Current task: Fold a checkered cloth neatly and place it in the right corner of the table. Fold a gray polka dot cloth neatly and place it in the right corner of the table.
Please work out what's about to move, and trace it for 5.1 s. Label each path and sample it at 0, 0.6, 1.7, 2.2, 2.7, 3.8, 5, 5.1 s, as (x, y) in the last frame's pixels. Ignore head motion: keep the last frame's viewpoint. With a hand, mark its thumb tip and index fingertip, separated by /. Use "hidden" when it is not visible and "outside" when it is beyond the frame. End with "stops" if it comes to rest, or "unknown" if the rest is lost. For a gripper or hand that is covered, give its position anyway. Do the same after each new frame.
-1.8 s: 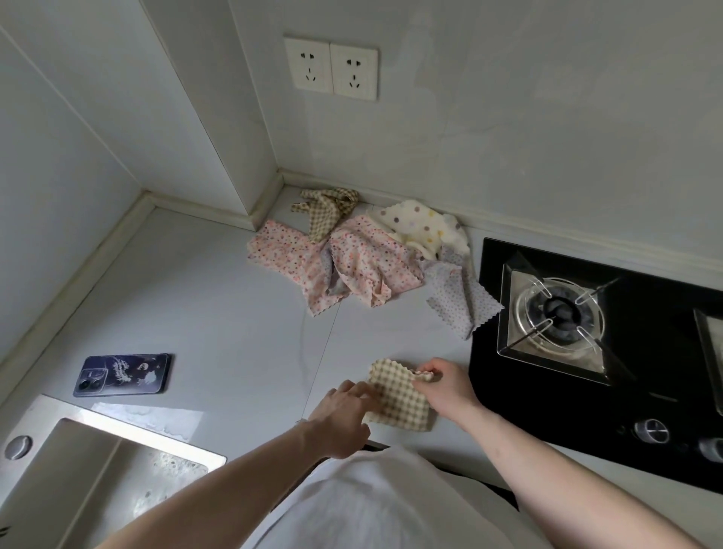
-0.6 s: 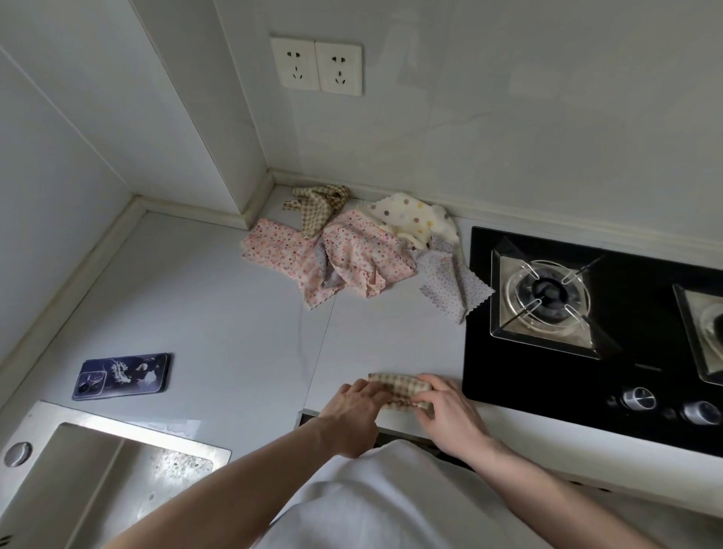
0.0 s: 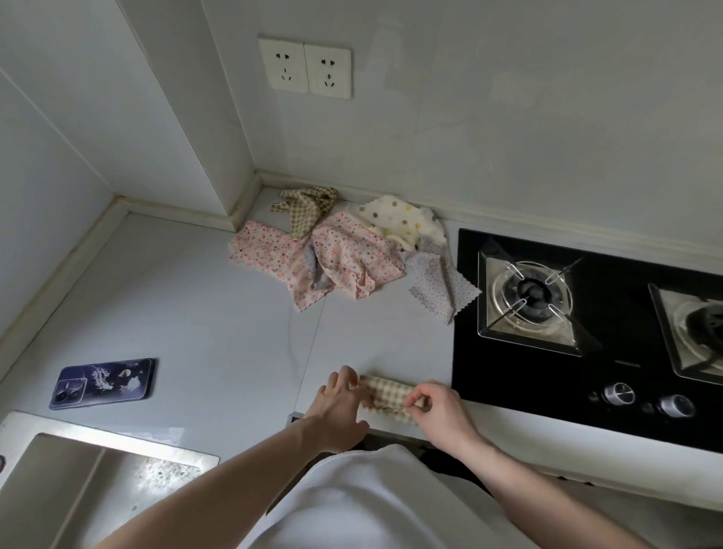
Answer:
beige checkered cloth: (390, 397) (451, 382) outside outside outside outside hidden hidden
left hand: (365, 418)/(370, 399) (440, 380)/(427, 374) outside outside outside outside outside outside
right hand: (414, 408)/(410, 411) (474, 400)/(487, 401) outside outside outside outside outside outside

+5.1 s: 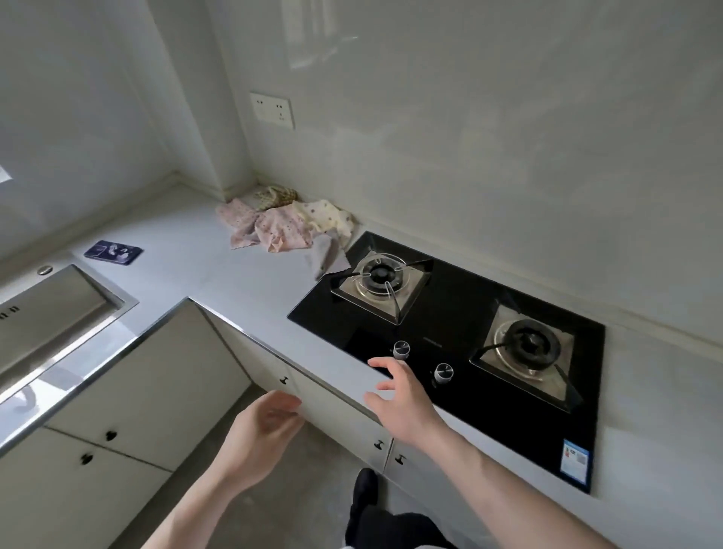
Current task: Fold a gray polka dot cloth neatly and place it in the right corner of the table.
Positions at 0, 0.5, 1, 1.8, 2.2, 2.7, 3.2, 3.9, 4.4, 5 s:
gray dotted cloth: (328, 256) (328, 256) (328, 256) (321, 248) (317, 248) (316, 245) (276, 217) (223, 222) (224, 223) (235, 231)
left hand: (299, 421)/(302, 410) (242, 307)/(244, 298) (291, 275)/(294, 271) (290, 269)/(313, 263) (275, 268)/(293, 266) (284, 262)/(308, 258) (261, 226)/(261, 224) (225, 205)/(232, 202) (234, 202)/(233, 200) (231, 198)/(233, 203)
right hand: (367, 393)/(366, 363) (300, 295)/(299, 277) (325, 265)/(327, 252) (307, 254)/(318, 246) (293, 260)/(303, 253) (294, 260)/(305, 253) (276, 249)/(285, 240) (228, 234)/(237, 233) (231, 220)/(243, 225) (261, 226)/(255, 229)

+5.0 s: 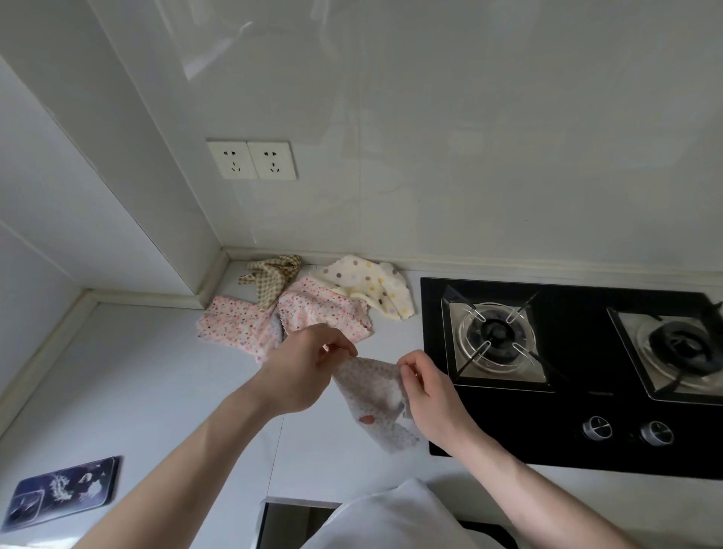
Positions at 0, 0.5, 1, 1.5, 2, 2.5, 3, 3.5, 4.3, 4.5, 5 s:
gray dotted cloth: (377, 400) (373, 389) (372, 370) (375, 427) (379, 435) (375, 426) (382, 420) (368, 435) (390, 436) (399, 431) (366, 437)
left hand: (342, 348)/(354, 356) (347, 343)/(355, 355) (320, 358)/(315, 364) (334, 451)/(324, 459) (319, 427)/(323, 428) (315, 407)/(320, 405) (347, 432)/(355, 412) (339, 471)/(352, 461) (361, 488)/(377, 459) (366, 470)/(379, 449) (331, 480)/(334, 452)
right hand: (401, 368)/(397, 377) (418, 377)/(404, 378) (432, 357)/(427, 362) (435, 455)/(430, 458) (432, 422)/(428, 421) (423, 396)/(422, 392) (418, 411)/(427, 390) (407, 429)/(421, 430) (430, 421)/(436, 426) (434, 418)/(440, 420) (360, 439)/(367, 436)

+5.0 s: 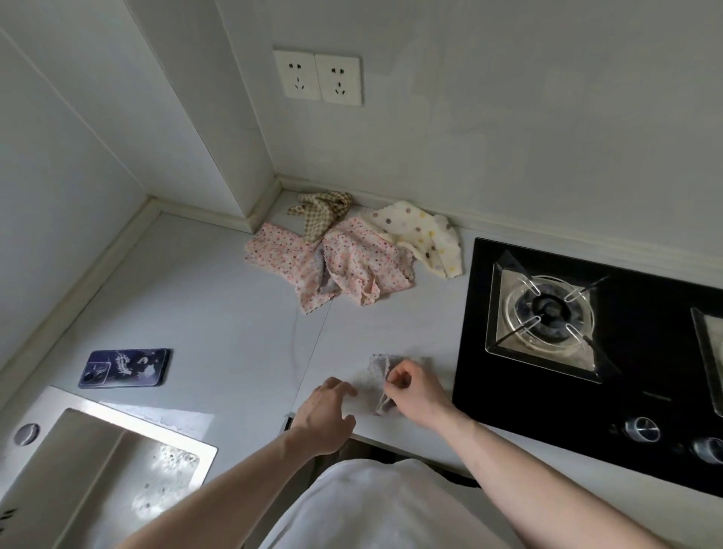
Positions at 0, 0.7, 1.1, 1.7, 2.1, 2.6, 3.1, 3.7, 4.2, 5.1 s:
gray dotted cloth: (390, 381) (402, 389) (407, 396) (409, 403) (409, 403) (479, 389) outside outside outside outside
left hand: (349, 412)/(356, 389) (386, 372)/(382, 347) (389, 373)/(396, 369) (382, 407)/(393, 404) (388, 402)/(395, 402) (470, 385)/(463, 379) outside outside outside outside
right hand: (384, 382)/(391, 381) (425, 384)/(435, 369) (424, 386)/(432, 360) (433, 413)/(425, 409) (426, 424)/(422, 411) (510, 401)/(510, 396) outside outside outside outside

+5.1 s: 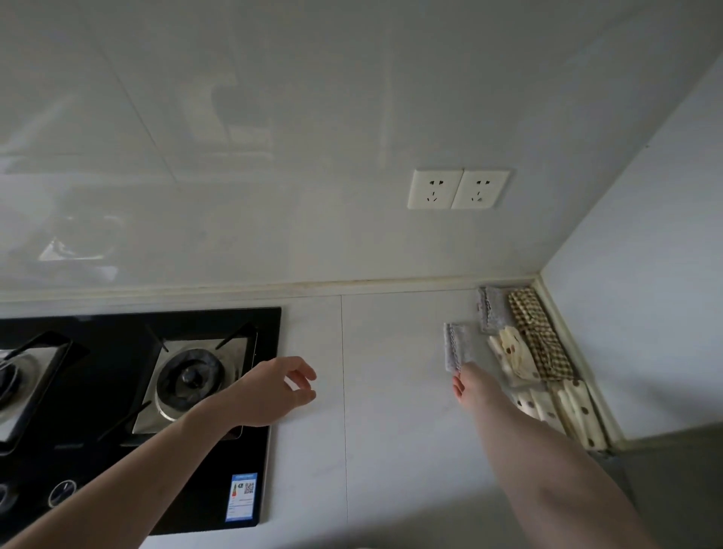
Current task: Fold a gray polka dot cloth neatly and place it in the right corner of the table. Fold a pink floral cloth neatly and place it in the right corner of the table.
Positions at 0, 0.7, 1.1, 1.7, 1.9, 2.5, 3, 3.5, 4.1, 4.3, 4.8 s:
gray dotted cloth: (462, 345) (462, 310) (462, 310) (462, 310) hidden hidden hidden hidden hidden hidden hidden
left hand: (314, 393)/(316, 381) (287, 402)/(290, 391) (247, 446)/(251, 429) outside outside outside outside outside outside outside outside
right hand: (463, 373)/(459, 368) (442, 360)/(452, 352) (392, 429)/(404, 401) (48, 516)/(76, 456) outside outside outside outside outside outside outside

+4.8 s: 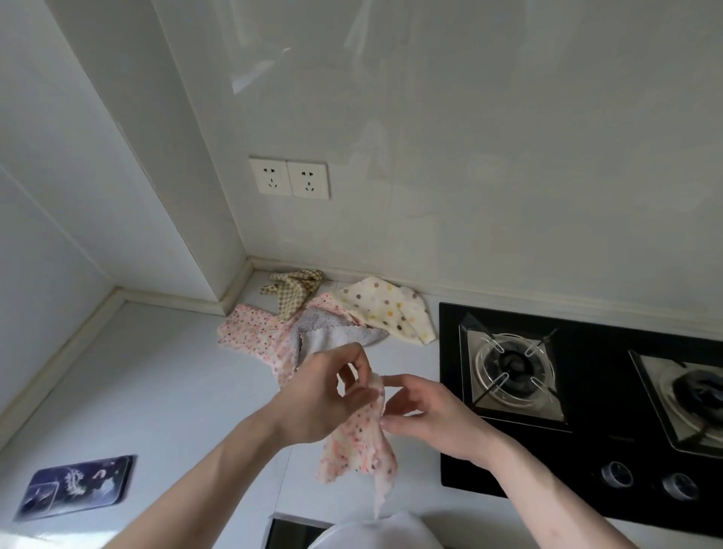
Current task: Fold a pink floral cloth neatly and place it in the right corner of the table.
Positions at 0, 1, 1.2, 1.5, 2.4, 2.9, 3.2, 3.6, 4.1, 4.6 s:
pink floral cloth: (359, 441) (382, 434) (386, 424) (401, 428) (375, 440) (377, 453) (377, 450) (375, 445) (378, 444) (388, 446)
left hand: (377, 387)/(364, 383) (370, 418)/(356, 406) (356, 402)/(366, 399) (341, 390)/(348, 391) (330, 473)/(333, 467) (329, 442)/(333, 439) (320, 418)/(332, 415) (320, 409)/(334, 405) (342, 459)/(354, 451) (347, 473)/(364, 454)
right hand: (379, 421)/(375, 381) (390, 410)/(403, 415) (401, 406)/(411, 412) (411, 396)/(415, 392) (432, 483)/(439, 488) (428, 457)/(425, 445) (430, 435)/(427, 422) (431, 428)/(428, 414) (414, 432)/(428, 417) (419, 435)/(423, 428)

